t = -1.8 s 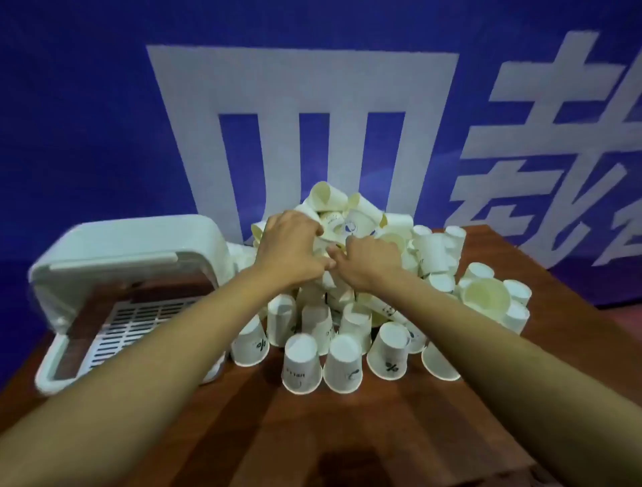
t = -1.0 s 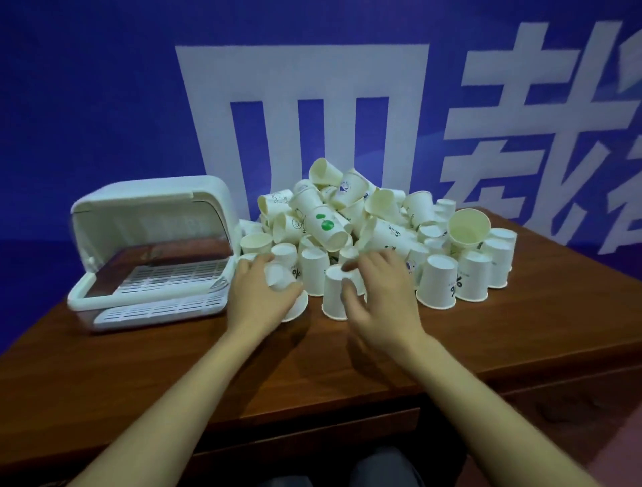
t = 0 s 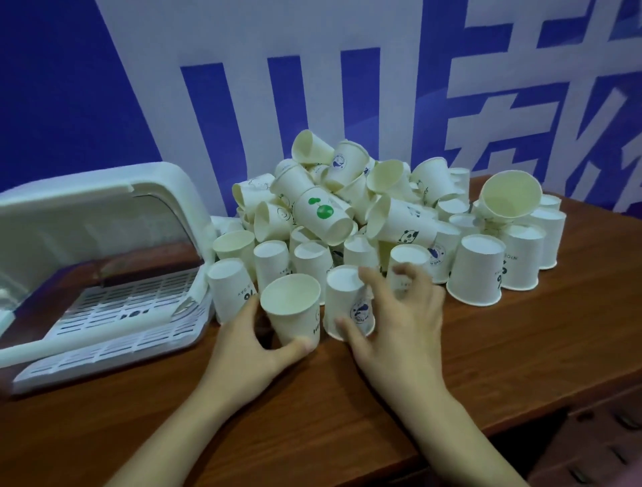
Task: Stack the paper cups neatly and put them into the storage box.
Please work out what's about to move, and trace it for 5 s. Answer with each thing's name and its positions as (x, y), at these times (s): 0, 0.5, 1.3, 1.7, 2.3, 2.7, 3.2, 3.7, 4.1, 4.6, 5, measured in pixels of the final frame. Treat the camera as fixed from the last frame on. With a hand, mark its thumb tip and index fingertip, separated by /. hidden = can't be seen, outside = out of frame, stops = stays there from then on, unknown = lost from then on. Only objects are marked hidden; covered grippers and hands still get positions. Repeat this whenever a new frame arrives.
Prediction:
white paper cup with smiley print: (294, 311) (297, 315) (311, 327) (312, 336) (322, 313) (320, 315) (321, 320) (328, 319) (329, 320) stops
white paper cup with blue whale logo: (348, 302) (356, 308) (288, 268) (307, 299) (319, 285) (319, 285) (319, 289) (319, 291) (321, 294) hidden hidden
white paper cup with percent sign: (408, 267) (408, 267) (408, 267) (408, 267) (408, 267) (406, 281) (400, 285) (344, 258) (331, 243) (312, 261) (326, 281)
left hand: (313, 345)/(290, 297) (320, 351)/(292, 295) (310, 343)/(296, 301) (319, 349)/(302, 292) (355, 324)/(325, 280) (350, 321)/(328, 279) (346, 324)/(323, 281) (348, 325)/(329, 282) (345, 324)/(327, 287) (345, 326)/(327, 301) (346, 324)/(326, 282)
right hand: (340, 321)/(364, 272) (337, 323)/(351, 277) (248, 280)/(265, 206) (322, 309)/(329, 278) (404, 294)/(434, 266) (391, 292)/(429, 282) (406, 281)/(415, 264) (325, 246)/(316, 201) (288, 264)/(309, 197) (276, 292)/(298, 194) (297, 182)/(333, 160)

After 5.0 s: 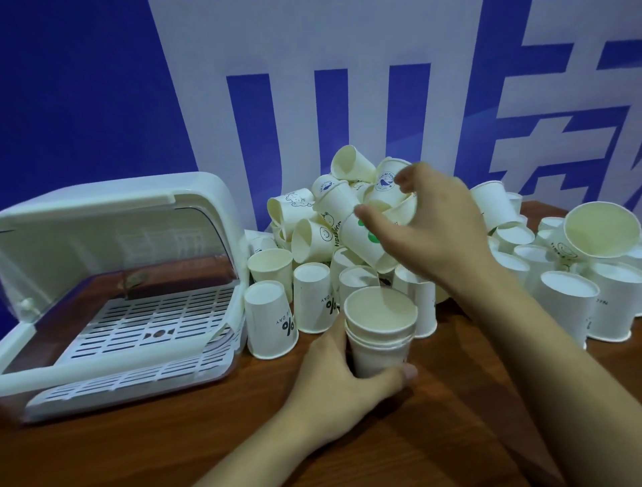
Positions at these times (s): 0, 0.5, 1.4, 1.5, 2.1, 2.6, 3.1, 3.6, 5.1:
white paper cup with smiley print: (379, 359) (379, 357) (365, 354) (365, 353) (371, 351) (372, 354) (369, 352) (367, 355) (366, 350)
white paper cup with green print: (367, 239) (408, 219) (374, 297) (367, 301) (366, 308) (362, 307) (348, 309) hidden hidden
white paper cup with panda print: (467, 254) (467, 254) (467, 254) (467, 254) (450, 248) (448, 250) (391, 267) (364, 283) (367, 301)
left hand: (405, 369)/(381, 316) (410, 368)/(383, 318) (385, 366)/(377, 327) (387, 363)/(376, 320) (399, 364)/(373, 318) (401, 364)/(376, 317) (384, 363)/(378, 320) (386, 371)/(380, 322) (389, 360)/(377, 314)
right hand: (358, 202)/(394, 178) (386, 218)/(415, 169) (376, 327)/(407, 259) (386, 318)/(403, 269) (463, 301)/(477, 223) (430, 278)/(479, 231) (377, 301)/(393, 253) (369, 315)/(383, 265) (400, 299)/(388, 300)

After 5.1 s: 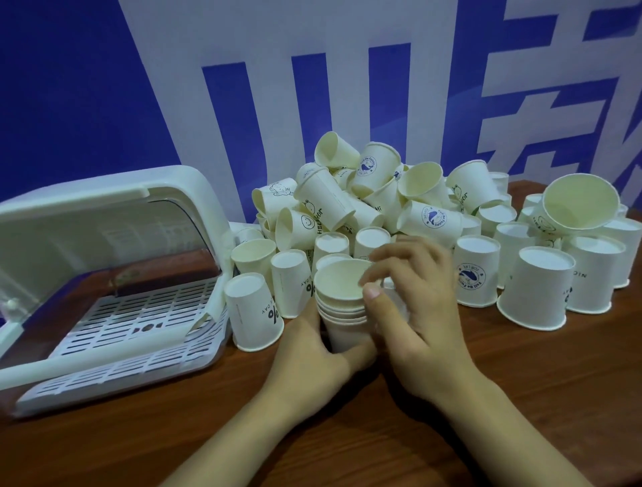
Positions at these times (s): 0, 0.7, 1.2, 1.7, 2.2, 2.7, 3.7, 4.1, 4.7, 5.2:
white paper cup with smiley print: (346, 332) (339, 329) (344, 328) (345, 331) (348, 329) (331, 323) (325, 321) (328, 323) (338, 327) (318, 320)
white paper cup with percent sign: hidden (392, 292) (402, 249) (392, 245) (331, 266) (328, 273) (320, 272) hidden hidden hidden
white paper cup with smiley and HELLO print: hidden hidden hidden hidden hidden hidden (364, 227) (332, 246) (339, 257) (310, 270)
left hand: (369, 341)/(356, 297) (368, 335)/(343, 302) (376, 333)/(346, 287) (375, 337)/(346, 289) (372, 339)/(350, 309) (364, 328)/(332, 302) (363, 320)/(332, 292) (359, 322)/(332, 296) (368, 329)/(342, 298) (346, 322)/(323, 311)
right hand: (371, 279)/(362, 281) (374, 306)/(416, 250) (374, 270)/(433, 219) (365, 271)/(407, 227) (317, 301)/(331, 171) (401, 275)/(395, 267) (386, 164)/(380, 193) (371, 144)/(330, 188) (354, 154)/(312, 217) (337, 204)/(343, 220)

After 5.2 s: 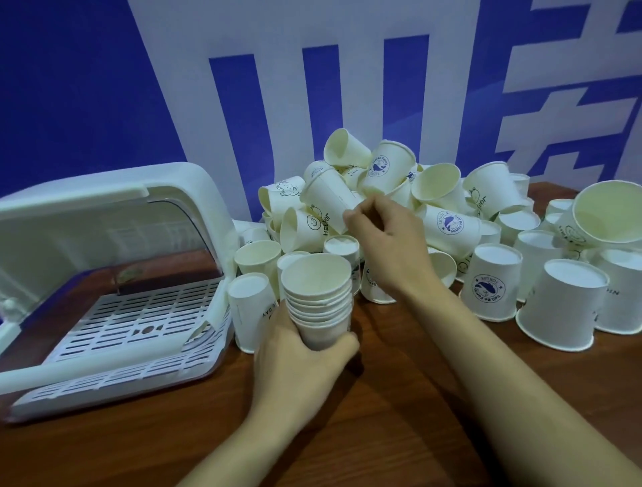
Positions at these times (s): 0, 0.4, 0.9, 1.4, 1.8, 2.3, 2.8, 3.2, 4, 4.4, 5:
white paper cup with smiley print: (323, 331) (324, 333) (330, 332) (332, 335) (336, 336) (348, 344) (405, 354) (428, 362) (420, 362) (422, 357) (422, 363)
white paper cup with smiley and HELLO print: (316, 278) (318, 279) (324, 280) (330, 280) hidden hidden hidden hidden hidden hidden hidden
white paper cup with hamster print: (332, 200) (328, 196) (317, 203) (320, 203) (327, 240) (348, 279) (405, 289) (425, 293) (424, 297) hidden hidden
white paper cup with black print: (562, 303) (562, 303) (562, 303) (562, 303) (562, 303) (562, 303) (562, 303) (576, 303) (478, 240) (421, 275) (426, 291)
left hand: (353, 336)/(329, 321) (357, 334)/(330, 305) (364, 335)/(338, 306) (366, 335)/(335, 302) (367, 339)/(338, 301) (378, 354)/(359, 305) (443, 369)/(419, 328) (478, 386)/(438, 332) (454, 381)/(430, 337) (456, 382)/(424, 340) (457, 384)/(434, 331)
right hand: (347, 208)/(352, 226) (348, 203)/(339, 204) (346, 219)/(365, 181) (303, 218)/(328, 168) (308, 246)/(338, 187) (359, 284)/(360, 228) (562, 318)/outside (541, 305)/(583, 323) (434, 241)/(455, 165) (371, 313)/(393, 172) (561, 267)/(608, 227)

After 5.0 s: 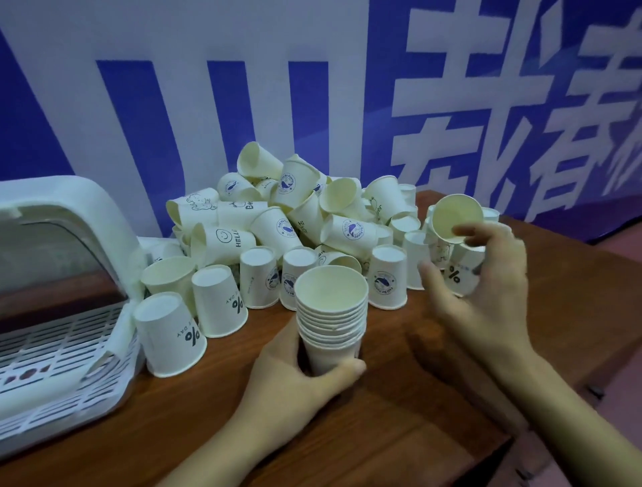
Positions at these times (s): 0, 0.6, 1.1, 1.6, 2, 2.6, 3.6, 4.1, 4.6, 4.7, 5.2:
white paper cup with smiley and HELLO print: (454, 220) (446, 237) (414, 213) (324, 252) (334, 272) (334, 285) (336, 284) hidden hidden hidden hidden
white paper cup with blue whale logo: (387, 276) (387, 276) (387, 276) (387, 276) (387, 276) (384, 273) (347, 222) (339, 280) (333, 285) stops
right hand: (426, 261)/(454, 229) (432, 253)/(437, 190) (440, 178)/(426, 178) (347, 201)/(330, 215) (344, 192)/(334, 213) (364, 284)/(398, 247) (335, 219)/(337, 191) (278, 207)/(274, 184) (430, 261)/(468, 235) (438, 272)/(493, 250) (437, 280)/(477, 262)

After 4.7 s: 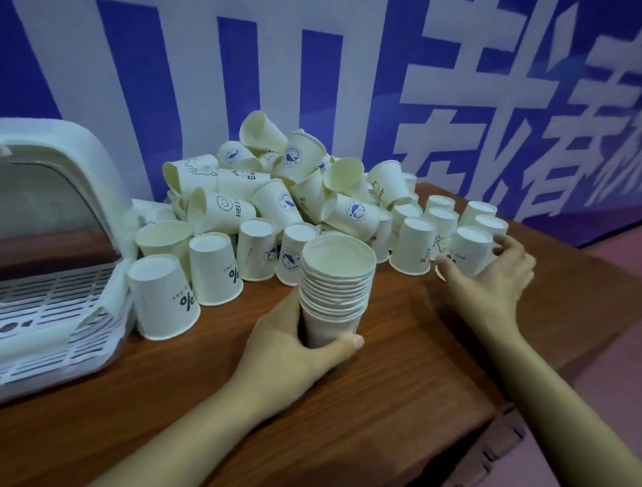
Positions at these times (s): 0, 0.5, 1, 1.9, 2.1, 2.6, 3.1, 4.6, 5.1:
white paper cup with smiley print: (330, 328) (331, 329) (332, 329) (325, 329) (328, 328) (320, 324) (325, 323) (318, 325) (280, 309)
white paper cup with percent sign: (465, 254) (481, 254) (359, 183) (328, 227) (339, 235) (344, 239) (357, 240) hidden hidden
white paper cup with black lettering: (412, 246) (412, 246) (412, 246) (412, 246) (412, 246) (412, 246) (413, 244) (322, 243) (282, 233)
left hand: (361, 339)/(345, 298) (360, 343)/(346, 306) (361, 337)/(340, 300) (346, 336)/(335, 300) (356, 336)/(335, 296) (347, 333)/(330, 298) (351, 336)/(335, 300) (338, 336)/(328, 300) (321, 311)/(285, 275)
right hand: (436, 258)/(490, 242) (437, 265)/(477, 250) (353, 210)/(349, 139) (342, 228)/(310, 222) (349, 231)/(340, 211) (371, 262)/(371, 257) (393, 251)/(423, 246) (330, 222)/(298, 223) (367, 240)/(382, 222)

